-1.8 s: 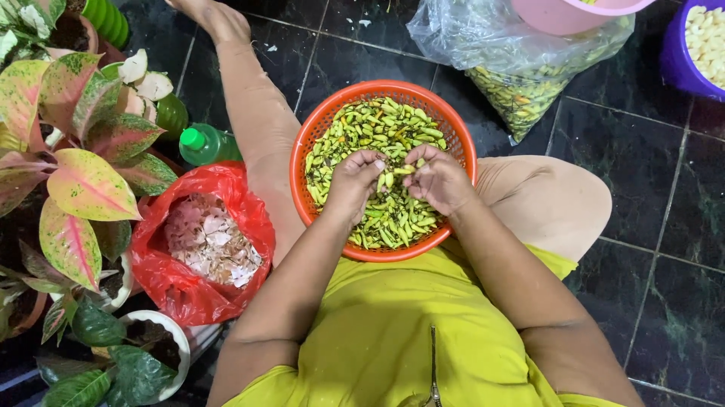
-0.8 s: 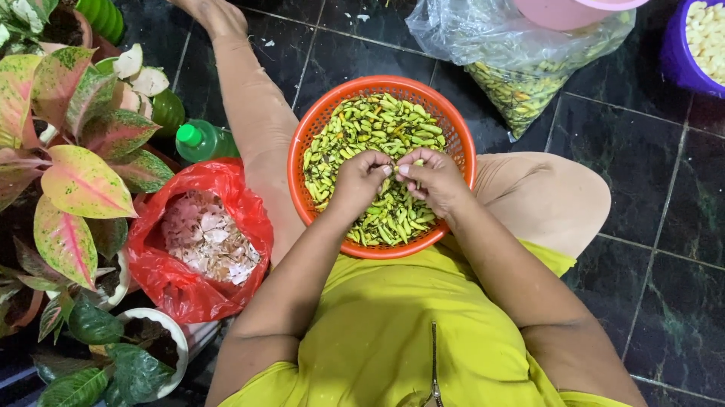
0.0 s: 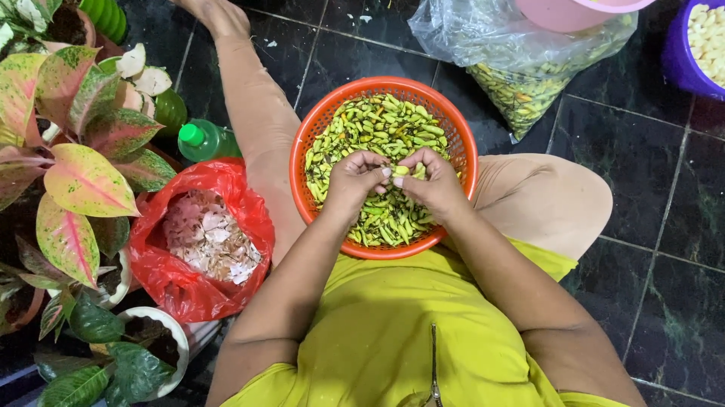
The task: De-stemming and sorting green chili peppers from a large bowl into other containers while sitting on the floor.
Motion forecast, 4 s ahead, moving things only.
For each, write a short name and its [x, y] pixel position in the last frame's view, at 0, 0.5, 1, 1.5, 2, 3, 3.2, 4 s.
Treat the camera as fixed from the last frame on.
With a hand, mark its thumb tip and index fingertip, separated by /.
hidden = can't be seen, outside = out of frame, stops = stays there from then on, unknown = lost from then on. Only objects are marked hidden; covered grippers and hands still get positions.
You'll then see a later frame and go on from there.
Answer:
handful of green chilies: [412, 171] [414, 173] [405, 186] [406, 177] [399, 189] [413, 199] [458, 170] hidden
left hand: [388, 170]/[384, 163] [386, 179]/[388, 174] [388, 181]/[392, 175] [386, 172]/[386, 169] [388, 185]/[390, 183] [356, 200]/[357, 189] [247, 206]/[253, 207] [227, 236]/[210, 234]
right hand: [400, 181]/[403, 166] [401, 178]/[402, 172] [405, 166]/[400, 175] [409, 173]/[401, 164] [405, 183]/[397, 177] [414, 173]/[409, 180] [474, 157]/[461, 154] [430, 146]/[433, 138]

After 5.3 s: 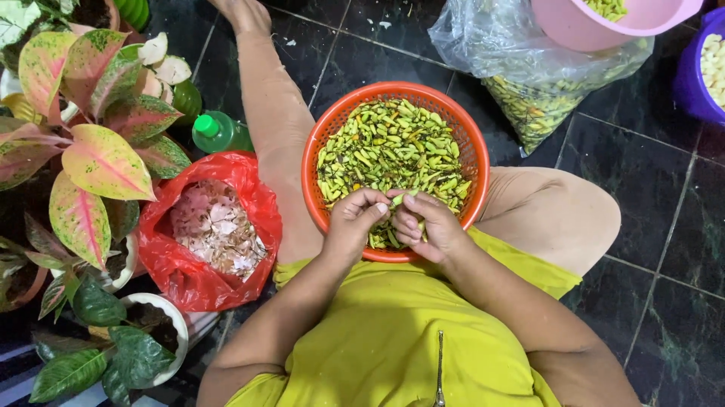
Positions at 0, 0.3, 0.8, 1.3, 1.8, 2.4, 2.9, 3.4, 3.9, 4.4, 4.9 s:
handful of green chilies: [417, 224] [419, 223] [422, 221] [424, 219] [448, 202] [477, 182] hidden hidden hidden hidden [435, 168]
long green chili: [402, 198] [404, 196] [406, 193] [412, 189] [449, 182] [486, 156] hidden hidden hidden hidden hidden
left hand: [385, 207]/[388, 203] [389, 207]/[388, 197] [389, 196]/[392, 190] [390, 191]/[397, 188] [257, 200]/[252, 198] [239, 218]/[234, 215] [243, 208]/[238, 204] [353, 186]/[358, 177] [402, 192]/[400, 184] [395, 197]/[400, 192] [348, 184]/[352, 190]
right hand: [407, 195]/[391, 188] [401, 200]/[395, 186] [401, 201]/[397, 186] [410, 194]/[401, 180] [443, 187]/[436, 170] [500, 157]/[473, 151] [402, 150]/[397, 150] [403, 161]/[401, 156] [410, 178]/[413, 170] [407, 179]/[409, 183] [428, 137]/[423, 154]

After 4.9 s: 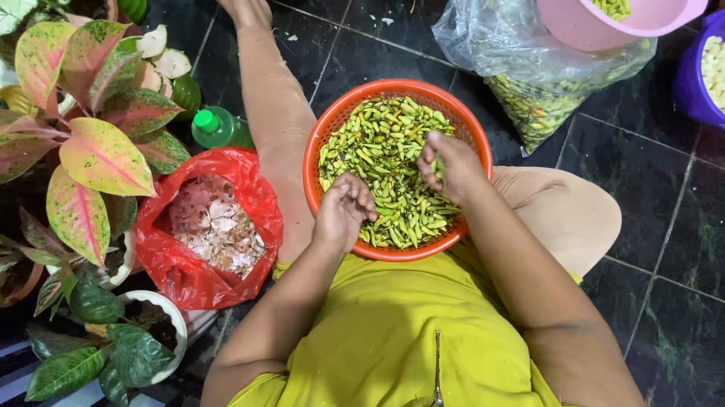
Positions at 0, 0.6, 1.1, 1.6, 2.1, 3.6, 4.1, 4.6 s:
handful of green chilies: [437, 168] [448, 175] [458, 181] [442, 177] [442, 180] hidden hidden hidden
left hand: [350, 183]/[354, 190] [338, 171]/[347, 169] [383, 143]/[384, 136] [416, 163]/[411, 163] [412, 177]/[411, 173] [345, 172]/[345, 164] [390, 178]/[388, 166] [389, 189]/[391, 183]
right hand: [432, 137]/[426, 154] [409, 133]/[409, 129] [459, 150]/[447, 162] [423, 174]/[424, 170] [421, 181]/[424, 162] [407, 149]/[408, 152] [402, 180]/[402, 174] [410, 190]/[408, 187]

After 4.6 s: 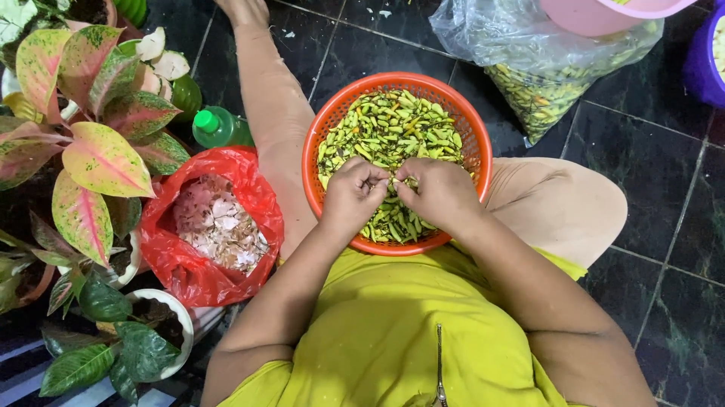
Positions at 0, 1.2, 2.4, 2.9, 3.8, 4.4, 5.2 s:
left hand: [384, 183]/[387, 178] [272, 207]/[275, 199] [350, 194]/[355, 177] [393, 197]/[393, 186] [345, 201]/[343, 194] [336, 188]/[342, 187] [396, 181]/[397, 173]
right hand: [405, 183]/[403, 181] [645, 23]/[620, 19] [418, 159]/[408, 148] [407, 197]/[405, 192] [419, 134]/[415, 124] [390, 127]/[393, 121] [418, 179]/[418, 170]

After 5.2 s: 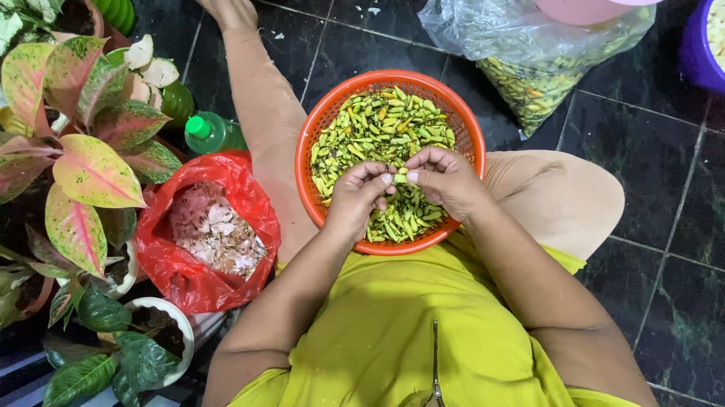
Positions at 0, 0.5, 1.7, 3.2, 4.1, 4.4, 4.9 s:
small green chili: [400, 179] [398, 189] [423, 176] hidden hidden hidden hidden
small green chili: hidden hidden hidden [384, 202] [378, 206] [380, 207] [427, 172]
left hand: [388, 177]/[389, 169] [388, 188]/[388, 184] [337, 171]/[341, 175] [378, 199]/[374, 197] [369, 193]/[366, 190] [375, 204]/[375, 201] [328, 189]/[329, 202]
right hand: [409, 174]/[409, 164] [402, 180]/[400, 179] [425, 154]/[414, 159] [388, 205]/[383, 195] [381, 211]/[378, 209] [382, 216]/[383, 216] [423, 146]/[419, 155]

